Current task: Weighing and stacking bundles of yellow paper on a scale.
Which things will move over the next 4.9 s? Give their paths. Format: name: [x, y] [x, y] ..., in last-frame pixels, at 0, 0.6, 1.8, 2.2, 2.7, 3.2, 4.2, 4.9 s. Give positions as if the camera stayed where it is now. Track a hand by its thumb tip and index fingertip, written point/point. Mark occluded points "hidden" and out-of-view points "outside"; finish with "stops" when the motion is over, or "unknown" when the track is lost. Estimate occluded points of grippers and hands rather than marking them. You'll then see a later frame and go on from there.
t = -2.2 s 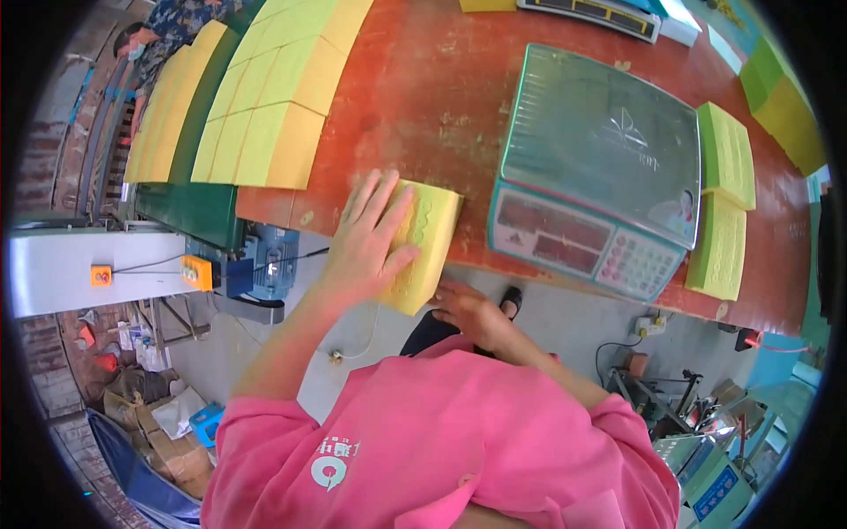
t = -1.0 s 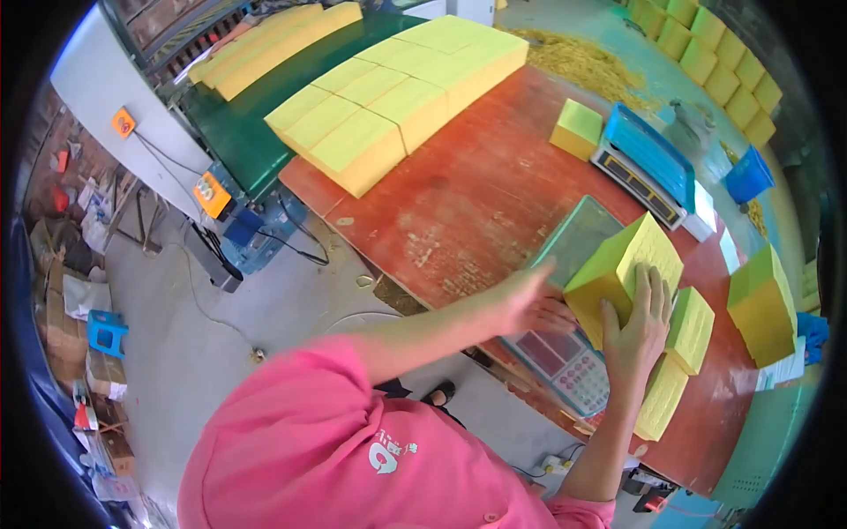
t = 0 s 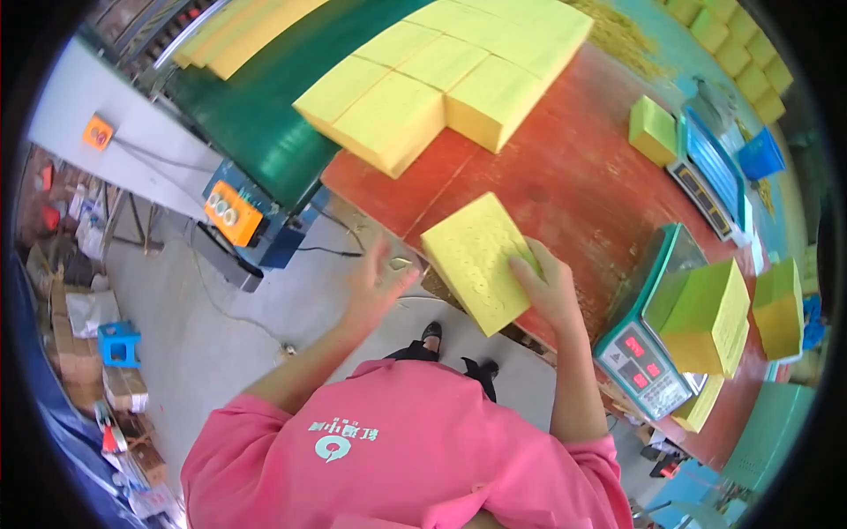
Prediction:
thick yellow paper bundle: [479, 262] [472, 301] [757, 312] [753, 314] [746, 277] [743, 307] stops
left hand: [419, 281]/[405, 242] [452, 320]/[456, 295] [775, 279]/[751, 265] [761, 259]/[732, 256] [727, 237]/[722, 243] [585, 199]/[580, 194] [623, 295]/[620, 295] [680, 419]/[692, 413]
right hand: [513, 266]/[519, 244] [510, 322]/[518, 301] [748, 325]/[736, 310] [742, 333]/[735, 314] [760, 292]/[737, 270] [713, 414]/[708, 385] [681, 433]/[674, 414] [636, 463]/[635, 451]

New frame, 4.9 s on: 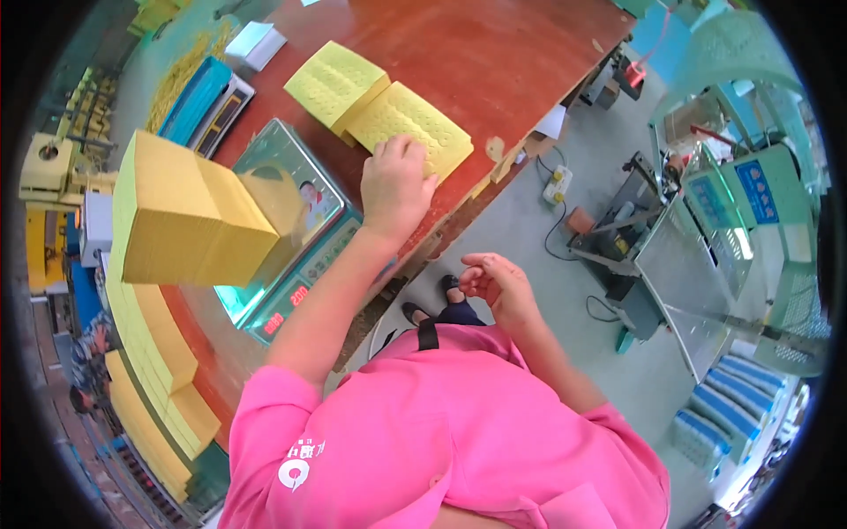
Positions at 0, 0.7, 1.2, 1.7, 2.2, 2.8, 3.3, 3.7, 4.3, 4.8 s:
thin sheaf of yellow paper: [417, 130] [437, 197] [136, 199] [125, 191] [132, 201] [128, 203] stops
left hand: [433, 178]/[422, 159] [441, 255]/[434, 243] [127, 258]/[148, 268] [113, 213]/[123, 229] [123, 225]/[132, 235] [122, 231]/[115, 223] [161, 326]/[152, 314] [180, 354]/[178, 344] [127, 301]/[145, 282] [106, 223]/[105, 207]
right hand: [487, 260]/[467, 260] [484, 202]/[469, 194] [196, 177]/[190, 141] [137, 164]/[142, 127] [150, 170]/[152, 141] [147, 162]/[147, 150] [233, 144]/[223, 137] [309, 151]/[300, 152] [252, 129]/[251, 129] [222, 127]/[221, 137]

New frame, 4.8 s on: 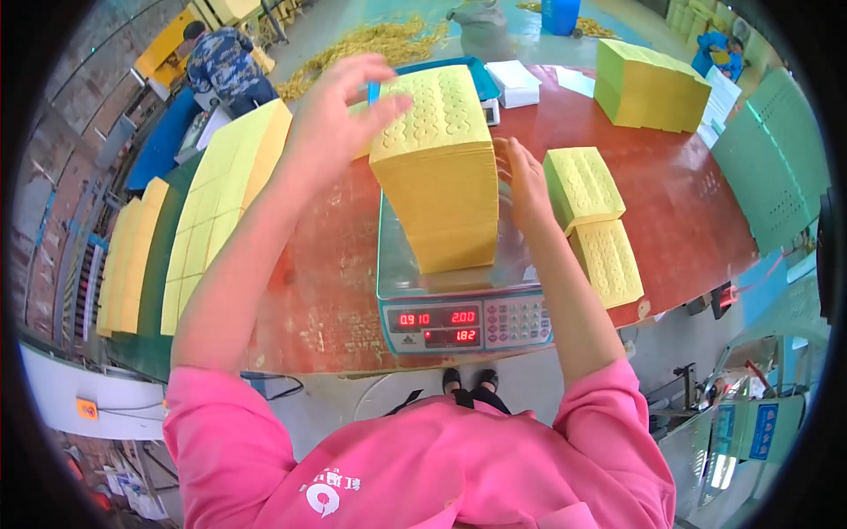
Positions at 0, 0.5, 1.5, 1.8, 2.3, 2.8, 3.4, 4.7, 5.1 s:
thick yellow paper bundle: [453, 245] [453, 245] [453, 245] [453, 245] [453, 245] [454, 311] [474, 292] [714, 240] [713, 239]
thick yellow paper bundle: [437, 179] [437, 179] [437, 179] [437, 179] [437, 179] [431, 227] [458, 230] [699, 207] [696, 206]
thin sheaf of yellow paper: [431, 114] [427, 101] [405, 132] [405, 132] [405, 132] [422, 197] [401, 202] [668, 213] [662, 203]
few yellow paper sheets: [431, 108] [426, 94] [607, 263] stops
left hand: [399, 102]/[392, 87] [415, 140]/[408, 136] [467, 355]/[474, 331] [441, 354]/[446, 333] [289, 135]/[317, 146] [406, 154]/[420, 176] [398, 175]/[409, 188] [665, 251]/[662, 211] [657, 246]/[657, 194]
right hand: [510, 140]/[489, 142] [541, 192]/[514, 192] [623, 274]/[615, 250] [624, 267]/[621, 243] [545, 154]/[530, 142] [502, 181]/[473, 181] [494, 298]/[467, 293] [723, 254]/[721, 257] [722, 255]/[721, 254]

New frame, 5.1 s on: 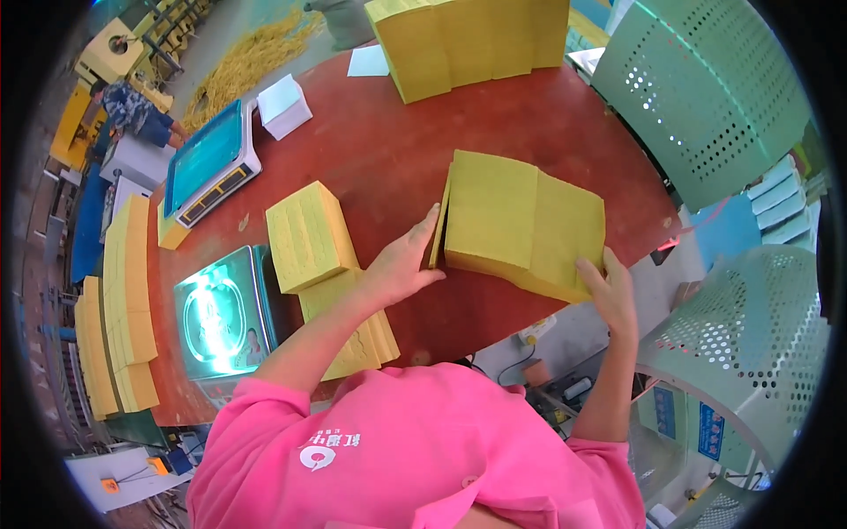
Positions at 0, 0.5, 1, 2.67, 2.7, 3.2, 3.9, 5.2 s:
thick yellow paper bundle: [566, 238] [565, 240] [569, 241] [561, 213] [562, 214] [480, 222] [526, 210] [584, 91]
thick yellow paper bundle: [492, 214] [491, 212] [496, 213] [479, 205] [484, 204] [406, 190] [503, 155] [602, 58]
thin sheaf of yellow paper: [441, 218] [448, 200] [455, 203] [431, 194] [437, 194] [364, 182] [488, 137] [591, 42]
left hand: [444, 276]/[436, 204] [453, 256]/[445, 187] [431, 201]/[442, 188] [439, 208]/[443, 187] [445, 209]/[448, 188] [393, 161]/[366, 99] [479, 117]/[449, 87] [576, 71]/[604, 41]
right hand: [581, 263]/[586, 255] [580, 264]/[586, 257] [591, 258]/[591, 250] [602, 226]/[594, 209] [597, 227]/[588, 210] [509, 191]/[483, 197] [574, 192]/[566, 186] [577, 123]/[590, 125]

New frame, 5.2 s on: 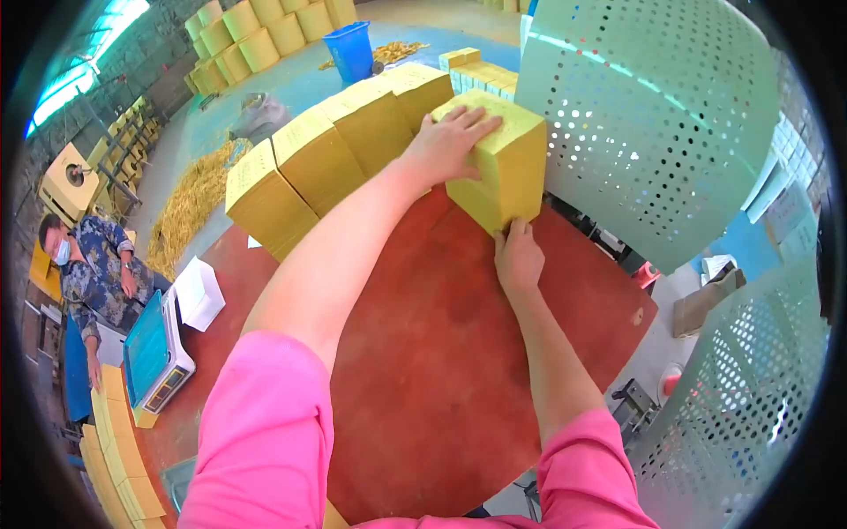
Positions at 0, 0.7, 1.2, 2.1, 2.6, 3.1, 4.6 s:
thick yellow paper bundle: [492, 198] [471, 187] stops
thick yellow paper bundle: [500, 148] [472, 138] stops
thin sheaf of yellow paper: [490, 122] [477, 103] hidden hidden hidden hidden hidden
thick yellow paper bundle: hidden hidden [128, 455] [128, 455] [128, 455] [128, 455] outside
left hand: [475, 177]/[499, 121] [432, 418]/[472, 399] outside outside/[160, 518] outside [175, 516]/[196, 515] outside
right hand: [498, 236]/[514, 231] [510, 220]/[511, 209] [375, 404]/[364, 398] outside outside outside/[167, 522] outside

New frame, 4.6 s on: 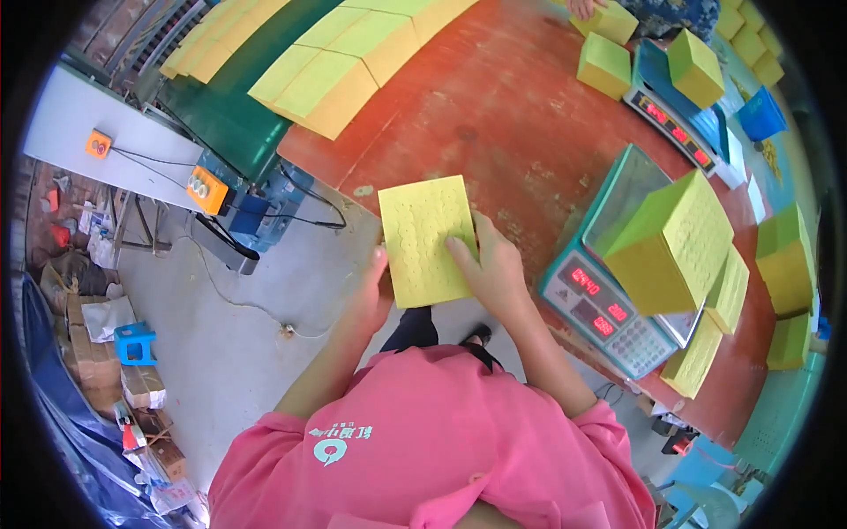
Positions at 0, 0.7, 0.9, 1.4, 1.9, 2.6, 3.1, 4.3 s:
thick yellow paper bundle: [668, 245] [668, 245] [668, 245] [668, 245] [668, 245] [660, 259] [682, 262] [682, 262]
thick yellow paper bundle: [429, 241] [601, 213] [733, 208] [727, 217] [722, 212] [731, 214] [755, 235] [755, 235]
left hand: [383, 253]/[399, 238] [562, 213]/[576, 195] [764, 181]/[738, 166] [753, 184]/[722, 178] [711, 129]/[691, 152] [670, 131]/[661, 141] [448, 212]/[443, 183] [672, 394]/[681, 392]
right hand: [454, 244]/[474, 217] [667, 299]/[656, 261] [755, 261]/[736, 241] [738, 248]/[721, 241] [730, 258]/[719, 241] [743, 244]/[725, 220] [658, 365]/[658, 358] [645, 364]/[650, 358]

